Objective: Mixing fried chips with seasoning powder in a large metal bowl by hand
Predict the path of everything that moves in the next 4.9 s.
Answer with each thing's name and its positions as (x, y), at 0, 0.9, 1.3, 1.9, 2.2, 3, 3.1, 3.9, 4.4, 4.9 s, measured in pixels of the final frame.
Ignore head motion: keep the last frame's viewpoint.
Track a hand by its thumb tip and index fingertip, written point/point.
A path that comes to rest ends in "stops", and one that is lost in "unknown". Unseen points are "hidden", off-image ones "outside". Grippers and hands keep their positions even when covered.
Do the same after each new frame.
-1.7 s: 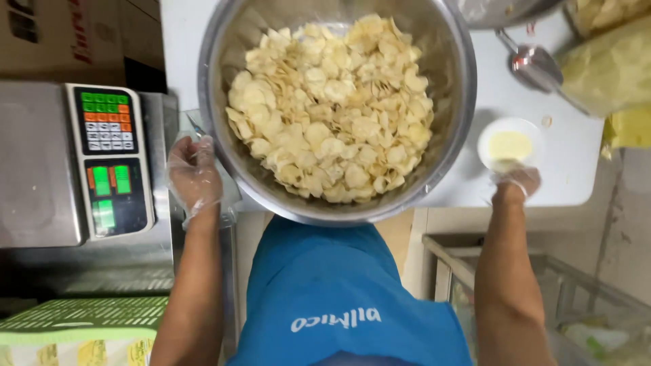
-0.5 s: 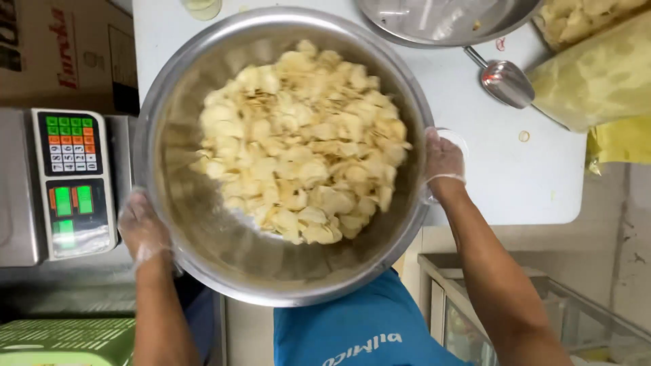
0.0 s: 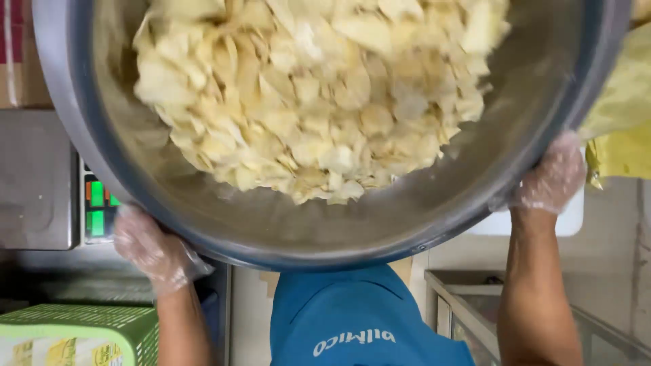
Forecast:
large metal bowl of chips: (328, 56) (315, 175) (316, 62) (342, 165) (329, 173) (344, 149) (357, 155) (339, 72) (322, 161) (324, 86)
left hand: (129, 208)/(146, 225) (158, 162)/(176, 189) (117, 222)/(119, 210) (186, 176)/(197, 184) (172, 174)/(179, 189) (179, 153)/(186, 149) (194, 162)/(206, 168) (146, 168)/(156, 188) (168, 172)/(177, 181) (123, 172)/(145, 176)
right hand: (503, 124)/(504, 137) (474, 160)/(471, 149) (529, 146)/(514, 150) (482, 143)/(482, 160) (473, 150)/(469, 147) (495, 150)/(496, 153) (499, 143)/(500, 155) (514, 132)/(500, 153) (469, 150)/(467, 151) (528, 123)/(524, 126)

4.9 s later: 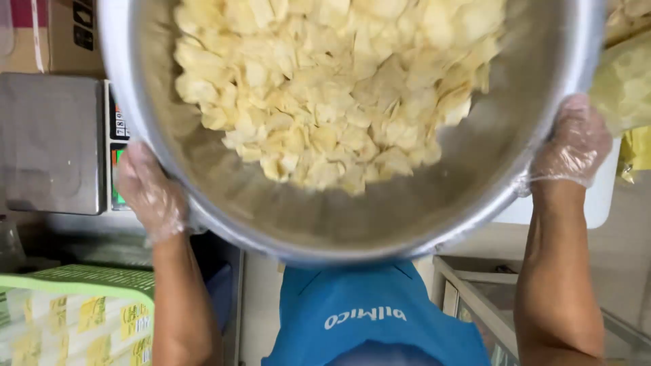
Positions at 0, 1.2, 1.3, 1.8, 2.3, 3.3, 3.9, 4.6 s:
large metal bowl of chips: (348, 66) (316, 105) stops
small white seasoning bowl: hidden (466, 156) (466, 156) (490, 140) (330, 124) (249, 68) (176, 110) (204, 108)
left hand: (144, 147)/(165, 152) (218, 201)/(222, 204) (226, 207)/(228, 208) (304, 180)/(292, 170) (301, 141)/(300, 119) (222, 101)/(208, 74) (166, 142)/(161, 122) (181, 131)/(175, 108)
right hand: (561, 113)/(557, 116) (484, 156)/(494, 160) (484, 159)/(489, 164) (512, 153)/(514, 159) (368, 130)/(375, 137) (308, 97)/(303, 95) (355, 31)/(352, 35) (356, 116)/(357, 115)

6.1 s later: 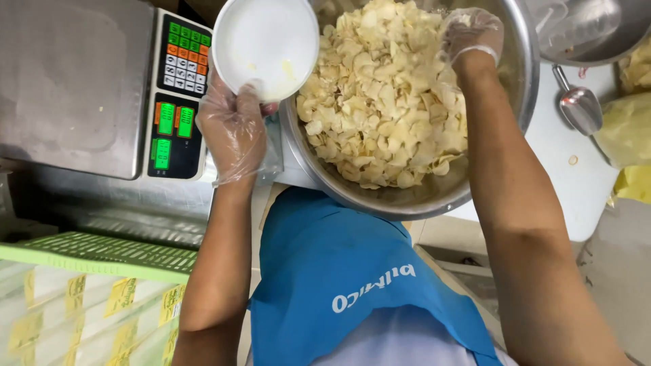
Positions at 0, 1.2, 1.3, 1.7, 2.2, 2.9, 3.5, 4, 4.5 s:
small white seasoning bowl: (265, 46) (308, 113) (305, 120) (295, 129) (307, 119) (329, 103) (451, 74) (479, 71) (490, 63)
left hand: (251, 88)/(225, 48) (294, 140)/(288, 120) (291, 149)/(284, 131) (288, 158)/(279, 142) (300, 152)/(295, 134) (323, 139)/(313, 115) (401, 100)/(401, 71) (421, 99)/(419, 68) (428, 92)/(423, 62)
right hand: (460, 38)/(454, 52) (485, 62)/(488, 63) (480, 68)/(484, 76) (437, 106)/(438, 79) (459, 131)/(455, 96) (376, 104)/(375, 66) (471, 95)/(467, 92) (442, 89)/(449, 73) (436, 107)/(440, 82)

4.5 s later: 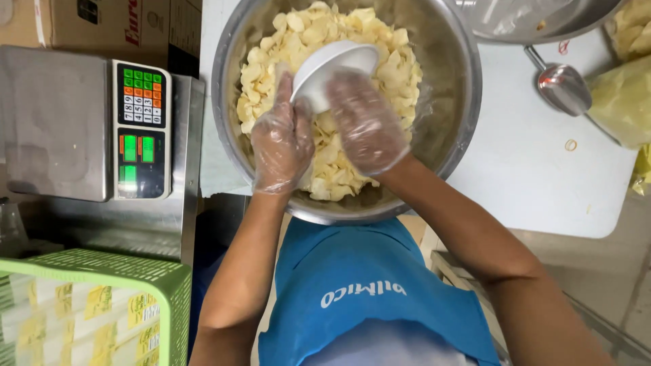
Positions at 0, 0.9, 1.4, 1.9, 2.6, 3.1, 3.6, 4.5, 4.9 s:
small white seasoning bowl: (333, 74) (267, 69) (254, 62) (287, 53) (313, 40) outside outside stops
left hand: (291, 107)/(281, 81) (245, 101)/(237, 77) (233, 90)/(227, 67) (281, 72)/(281, 81) (244, 69)/(255, 83) (226, 134)/(213, 105) (232, 141)/(232, 128) (305, 133)/(330, 140) (336, 154)/(348, 144)
right hand: (336, 117)/(328, 95) (311, 136)/(287, 111) (318, 84)/(329, 53) (321, 60)/(324, 61) (353, 39)/(359, 27) outside outside (338, 141)/(333, 138) (369, 126)/(366, 124)

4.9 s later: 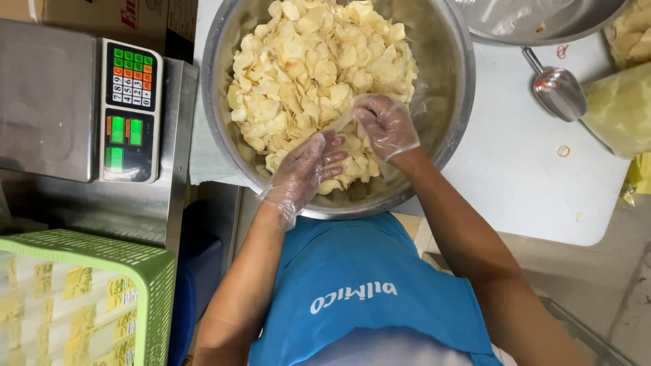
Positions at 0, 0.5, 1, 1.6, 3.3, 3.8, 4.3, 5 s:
large metal bowl of chips: (338, 87) (338, 87) (338, 87) (338, 87) (338, 87) (338, 87) (382, 130) (402, 17)
left hand: (318, 138)/(334, 131) (319, 143)/(338, 130) (298, 136)/(314, 119) (315, 151)/(324, 146) (272, 249)/(262, 247) (225, 180)/(235, 185) (230, 137)/(240, 138) (139, 159)/(160, 181)
right hand: (357, 114)/(354, 113) (363, 120)/(362, 126) (355, 133)/(349, 139) (336, 151)/(332, 149) outside (474, 63)/(471, 63) (522, 123)/(511, 152) (615, 156)/(586, 176)

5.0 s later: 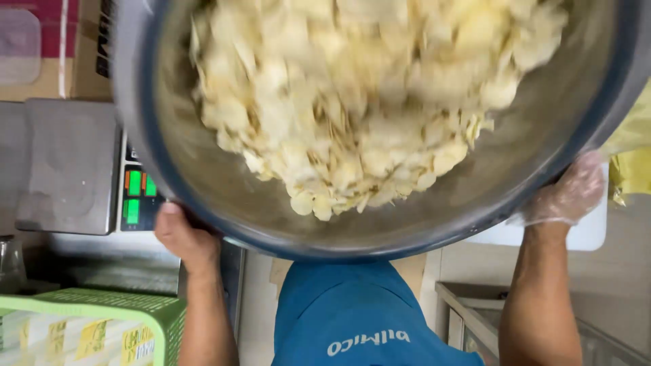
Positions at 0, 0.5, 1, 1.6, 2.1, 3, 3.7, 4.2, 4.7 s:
large metal bowl of chips: (381, 59) (377, 163) (345, 134) (334, 118) (343, 169) (350, 139) (348, 147) stops
left hand: (165, 198)/(183, 218) (219, 152)/(230, 161) (178, 126)/(189, 160) (185, 86)/(192, 115) (195, 153)/(205, 170) (211, 118)/(215, 143) (228, 171)/(239, 185) stops
right hand: (585, 150)/(566, 172) (509, 167)/(508, 156) (515, 134)/(513, 137) (507, 128)/(500, 149) (478, 140)/(480, 156) (498, 141)/(497, 156) (470, 141)/(475, 149) (427, 166)/(436, 158) (432, 166)/(435, 168)

